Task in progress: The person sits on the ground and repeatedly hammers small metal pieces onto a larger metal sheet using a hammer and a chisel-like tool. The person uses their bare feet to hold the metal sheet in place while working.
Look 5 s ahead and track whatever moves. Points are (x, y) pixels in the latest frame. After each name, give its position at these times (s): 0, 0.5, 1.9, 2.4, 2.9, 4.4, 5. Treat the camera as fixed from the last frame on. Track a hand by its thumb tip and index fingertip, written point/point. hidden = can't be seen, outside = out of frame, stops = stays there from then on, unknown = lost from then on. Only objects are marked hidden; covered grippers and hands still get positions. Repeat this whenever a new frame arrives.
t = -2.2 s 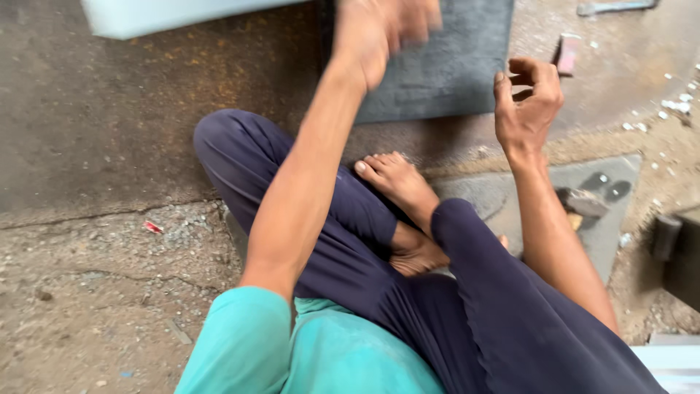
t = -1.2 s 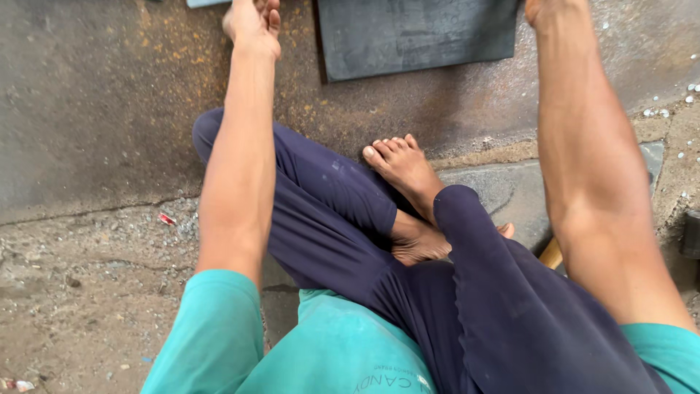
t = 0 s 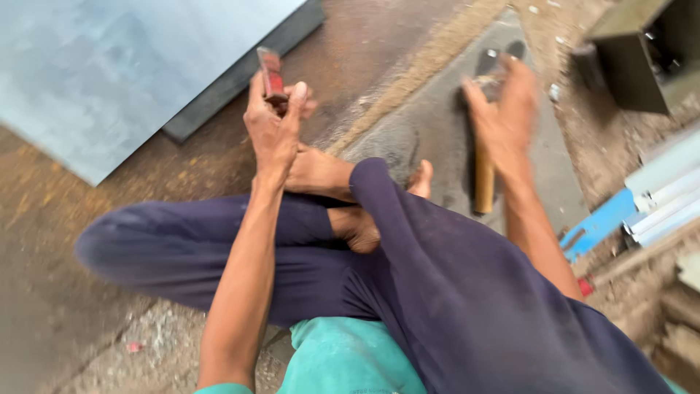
wooden-handled hammer: (483, 153) (489, 136) (405, 90) (371, 112) (319, 73) (324, 67) (395, 36)
short red flat chisel: (272, 77) (206, 87) hidden hidden (243, 60) (254, 44) (259, 35)
left hand: (308, 88)/(285, 66) (218, 100)/(194, 76) unknown
right hand: (460, 86)/(482, 71) (301, 159)/(299, 137) (413, 109)/(423, 124) (375, 91)/(382, 104) (341, 96)/(353, 111) (351, 96)/(376, 113) (339, 76)/(357, 93)

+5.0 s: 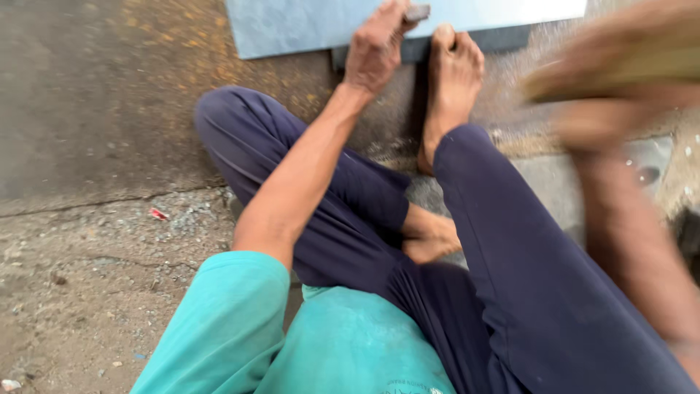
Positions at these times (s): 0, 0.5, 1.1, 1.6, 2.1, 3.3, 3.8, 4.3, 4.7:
wooden-handled hammer: (612, 66) (560, 76) (474, 58) (574, 91) (560, 104) (484, 43) (522, 65) (500, 97) (512, 88)
short red flat chisel: (415, 15) (411, 15) (408, 27) (400, 91) (390, 96) stops
long thin steel chisel: hidden outside outside outside outside (400, 14) (399, 28) (392, 13) (387, 29)
left hand: (402, 29)/(406, 5) (409, 22)/(407, 0) (403, 29)/(404, 9) (396, 91)/(391, 86) (495, 22)/(483, 16) (406, 25)/(405, 17) (408, 36)/(408, 24) (391, 22)/(394, 12) (397, 35)/(397, 23)
right hand: (494, 84)/(494, 108) (548, 109)/(529, 137) (477, 110)/(478, 129) (579, 107)/(594, 119) outside (484, 73)/(487, 90) (525, 110)/(513, 120) (494, 129)/(499, 134) (510, 125)/(507, 140)

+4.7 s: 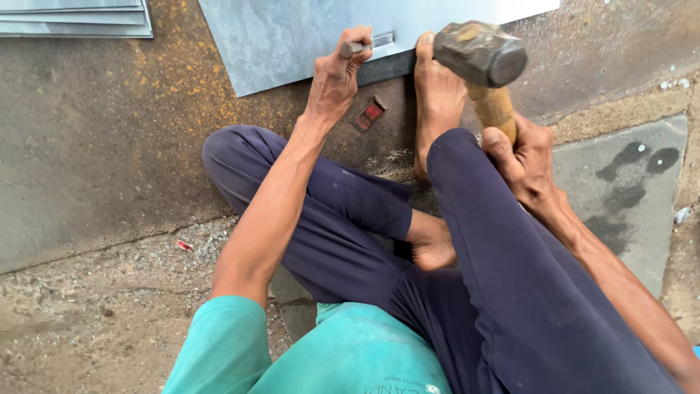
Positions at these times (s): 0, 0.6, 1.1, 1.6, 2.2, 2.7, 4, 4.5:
wooden-handled hammer: (488, 88) (526, 96) (557, 81) (479, 75) (465, 99) (551, 91) (551, 98) (551, 98)
long thin steel chisel: (354, 48) (382, 35) (375, 75) (358, 63) (338, 58) (381, 153) outside outside
left hand: (368, 50)/(366, 39) (365, 38)/(375, 24) (378, 87)/(377, 81) (369, 56)/(370, 49) (352, 65)/(359, 51) (387, 41)/(387, 32) (320, 20)/outside (280, 30)/(280, 22)
right hand: (487, 128)/(493, 139) (468, 138)/(473, 113) (543, 113)/(566, 138) (487, 114)/(492, 132) (476, 131)/(496, 127) (544, 125)/(573, 131) outside outside

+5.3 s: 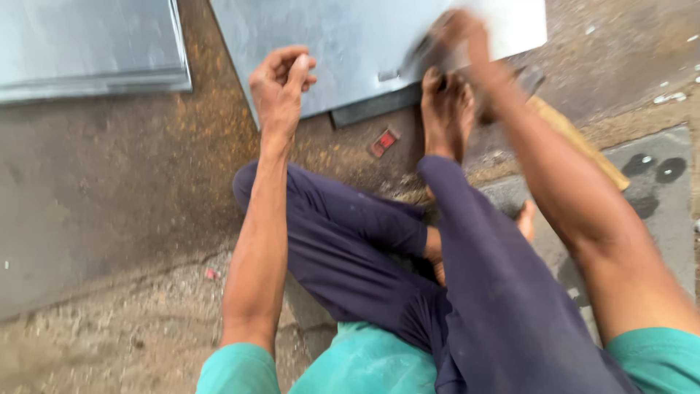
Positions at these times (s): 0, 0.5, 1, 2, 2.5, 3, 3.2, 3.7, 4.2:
galvanized metal sheet: (372, 42) (372, 42) (372, 42) (348, 52) outside (201, 338) (198, 324) stops
galvanized metal sheet: (87, 37) (87, 37) (87, 37) (87, 37) (87, 37) (87, 37) (87, 37) (96, 131) hidden
long thin steel chisel: (424, 49) (448, 10) (532, 79) (530, 129) stops
left hand: (303, 59)/(305, 51) (305, 69)/(307, 61) (384, 73)/(386, 75) (291, 105)/(302, 92) outside (243, 293)/(222, 296) (223, 232)/(210, 235) (224, 105)/(212, 97) unknown
right hand: (440, 34)/(436, 32) (451, 12)/(447, 14) (541, 53)/(541, 51) (564, 52)/(562, 62) (291, 221)/(288, 216) (340, 191)/(339, 188) (342, 183)/(341, 180) (340, 161)/(337, 161) (336, 130)/(342, 104)

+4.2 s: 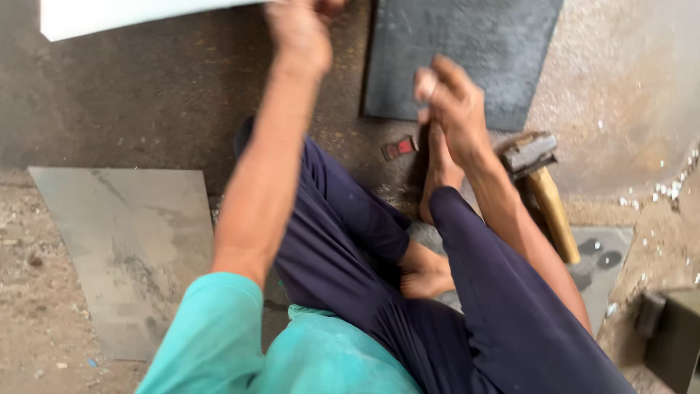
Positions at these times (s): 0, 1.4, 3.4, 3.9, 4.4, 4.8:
galvanized metal sheet: hidden (465, 78) (483, 67) stops
wooden-handled hammer: (544, 192) (544, 192) (559, 190) (528, 163) (503, 135) (619, 160)
short red flat chisel: (399, 148) (399, 148) hidden hidden (444, 85) (451, 85)
right hand: (430, 85)/(434, 64) (585, 107)/(614, 93) (557, 223)/(565, 235) (542, 192)/(534, 198) (523, 174)/(517, 180) (509, 162)/(507, 178)

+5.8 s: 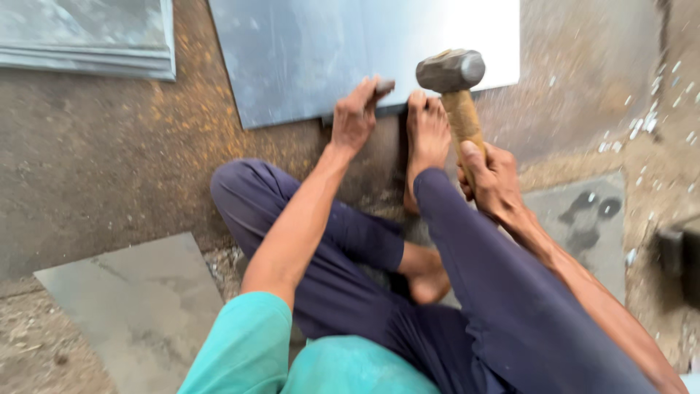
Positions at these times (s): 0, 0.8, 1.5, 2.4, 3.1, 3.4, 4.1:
wooden-handled hammer: (458, 104) (521, 104) (547, 103) (547, 100) (424, 96) (479, 96) (495, 103)
short red flat chisel: (382, 89) (383, 101) (375, 138) stops
long thin steel chisel: (500, 183) (500, 183) hidden (393, 65) (344, 77) (378, 74) (390, 76)
left hand: (374, 94)/(376, 76) (379, 109)/(380, 102) (491, 163)/(487, 161) (399, 67)/(401, 58) (350, 82)/(352, 66) (379, 78)/(382, 70) (391, 79)/(393, 71)
right hand: (466, 143)/(466, 167) (515, 136)/(527, 155) (553, 166)/(577, 150) (541, 143)/(565, 136) (445, 127)/(454, 143) (478, 134)/(478, 139) (501, 144)/(494, 156)

